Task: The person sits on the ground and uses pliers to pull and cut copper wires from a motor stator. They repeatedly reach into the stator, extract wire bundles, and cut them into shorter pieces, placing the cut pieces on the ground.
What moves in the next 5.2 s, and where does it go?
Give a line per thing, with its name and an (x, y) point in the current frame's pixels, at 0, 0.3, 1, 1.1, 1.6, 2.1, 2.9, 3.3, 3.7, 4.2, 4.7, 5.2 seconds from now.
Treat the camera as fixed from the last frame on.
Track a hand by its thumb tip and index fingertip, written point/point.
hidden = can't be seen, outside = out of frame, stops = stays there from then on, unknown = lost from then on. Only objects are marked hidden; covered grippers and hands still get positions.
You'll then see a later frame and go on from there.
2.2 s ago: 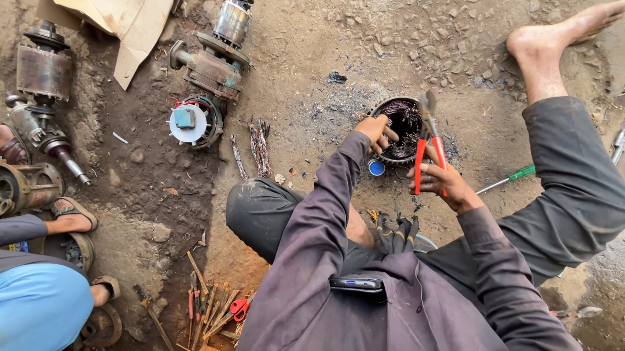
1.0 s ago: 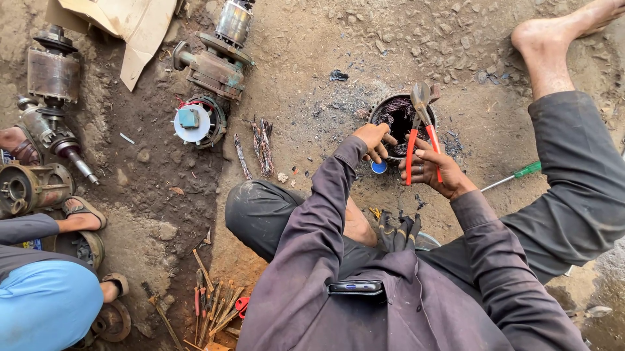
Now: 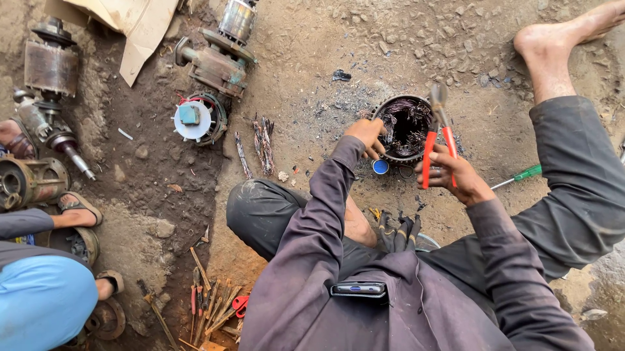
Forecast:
red-handled cutting pliers: (438, 131) (417, 147) (417, 134) (416, 136) (411, 141) (427, 123) (407, 140) (406, 131) (425, 133) (424, 125) (411, 134) (404, 136)
left hand: (378, 126)/(383, 131) (384, 105)/(385, 94) (391, 96)/(396, 84) (391, 95)/(395, 82) (389, 99)/(393, 87) (392, 108)/(394, 79) (392, 108)/(390, 78) (389, 106)/(387, 78) (391, 106)/(388, 77) (399, 112)/(389, 75) (413, 163)/(421, 173) (392, 157)/(398, 170)
right hand: (433, 155)/(423, 146) (416, 171)/(417, 161) (422, 140)/(417, 156) (420, 144)/(413, 159) (419, 157)/(421, 164) (423, 113)/(428, 114) (409, 152)/(414, 144) (407, 139)/(412, 132) (449, 122)/(452, 127) (440, 117)/(439, 115) (421, 135)/(428, 133) (415, 142)/(422, 142)

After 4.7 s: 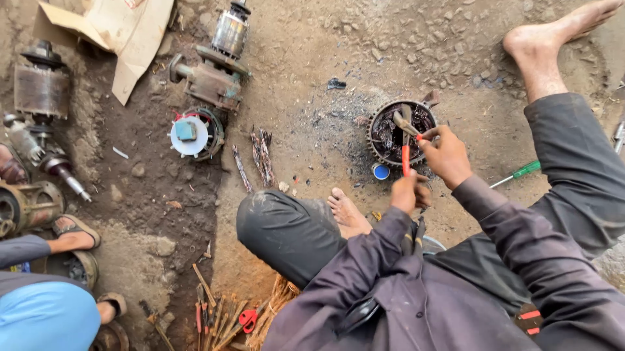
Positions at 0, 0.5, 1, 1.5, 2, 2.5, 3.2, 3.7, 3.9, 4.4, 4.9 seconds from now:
left hand: (414, 168)/(423, 177) (393, 163)/(400, 175) (406, 142)/(428, 141) (402, 162)/(403, 153) (411, 160)/(410, 142) (409, 165)/(401, 143) (389, 162)/(378, 149) (397, 155)/(407, 159) (406, 162)/(409, 159) (414, 161)/(408, 161) (428, 154)/(422, 157)
right hand: (421, 140)/(427, 137) (415, 146)/(422, 146) (392, 163)/(400, 150) (405, 165)/(412, 160) (424, 148)/(415, 149) (407, 166)/(423, 157) (401, 174)/(411, 164) (407, 155)/(433, 142) (400, 172)/(434, 140) (416, 168)/(442, 146) (428, 161)/(452, 159)

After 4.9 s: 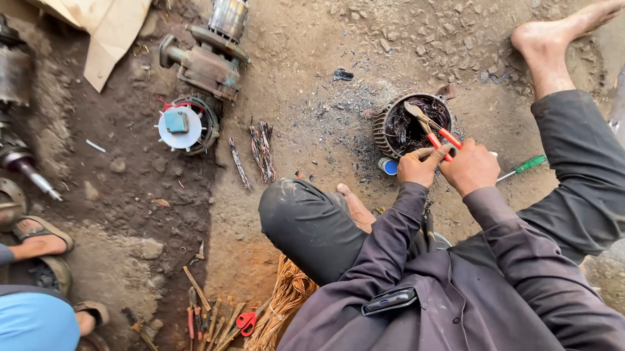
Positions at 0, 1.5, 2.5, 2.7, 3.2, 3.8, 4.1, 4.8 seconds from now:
red-handled cutting pliers: (435, 132) (426, 135) (439, 133) (437, 133) (438, 137) (452, 126) (446, 129) (458, 177)
left hand: (446, 148)/(436, 152) (442, 148)/(429, 159) (460, 134)/(463, 148) (459, 142)/(464, 156) (461, 149)/(464, 161) (458, 138)/(469, 149) (454, 140)/(463, 153) (403, 106)/(406, 86)
right hand: (442, 156)/(465, 154) (428, 156)/(428, 163) (451, 164)/(454, 169) (448, 162)/(449, 171) (453, 163)/(456, 179) (463, 145)/(484, 129) (457, 147)/(465, 148) (459, 205)/(455, 199)

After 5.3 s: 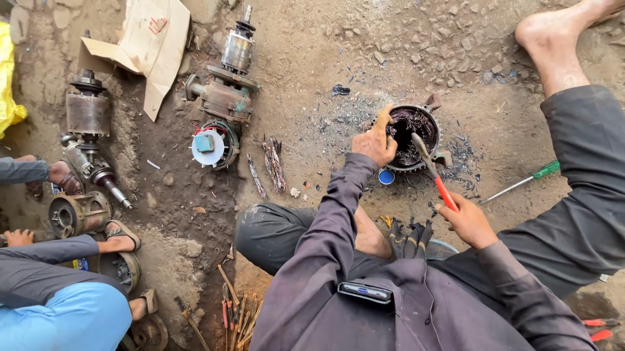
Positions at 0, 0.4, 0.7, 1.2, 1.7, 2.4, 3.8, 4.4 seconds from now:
red-handled cutting pliers: (436, 176) (428, 175) (432, 176) (412, 165) (415, 162) (427, 150) (439, 207) (439, 205)
left hand: (386, 138)/(384, 100) (392, 139)/(382, 104) (392, 143)/(383, 106) (388, 141)/(383, 104) (385, 137)/(376, 108) (388, 135)/(376, 106) (386, 123)/(374, 99) (399, 128)/(405, 110)
right hand: (437, 207)/(442, 199) (429, 206)/(431, 205) (432, 208)/(433, 206) (410, 194)/(410, 196) (416, 185)/(418, 193) (431, 182)/(441, 183) (434, 234)/(439, 234) (432, 231)/(437, 228)

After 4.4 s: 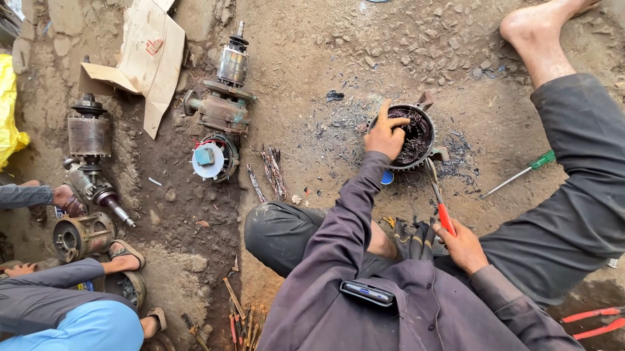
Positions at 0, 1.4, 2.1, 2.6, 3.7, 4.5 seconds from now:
red-handled cutting pliers: (440, 201) (439, 203) (431, 198) (433, 196) (409, 160) (412, 157)
left hand: (395, 127)/(399, 108) (381, 115)/(382, 94) (385, 118)/(383, 89) (393, 146)/(386, 106) (384, 123)/(374, 98) (388, 113)/(378, 94)
right hand: (436, 227)/(441, 224) (436, 229)/(443, 221) (430, 226)/(438, 215) (430, 223)/(437, 215) (410, 182)/(412, 193) (412, 177)/(415, 187)

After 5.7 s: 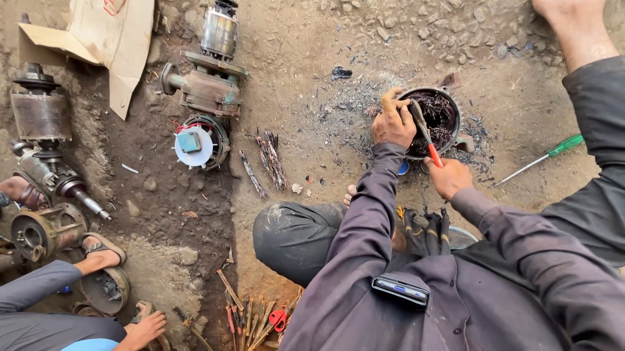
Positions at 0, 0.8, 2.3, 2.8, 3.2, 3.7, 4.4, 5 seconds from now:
red-handled cutting pliers: (428, 140) (449, 171) (450, 169) (417, 151) (423, 140) (427, 146) (441, 175) (428, 161)
left hand: (403, 105)/(395, 85) (408, 90)/(389, 74) (397, 97)/(397, 83) (392, 110)/(394, 79) (397, 108)/(394, 73) (394, 107)/(392, 75) (411, 83)/(410, 60) (399, 95)/(402, 82)
right hand: (425, 158)/(432, 169) (443, 190)/(443, 189) (444, 188)/(444, 183) (416, 173)/(414, 177) (421, 159)/(419, 169) (422, 170)/(424, 172) (438, 198)/(442, 188) (427, 186)/(425, 189)

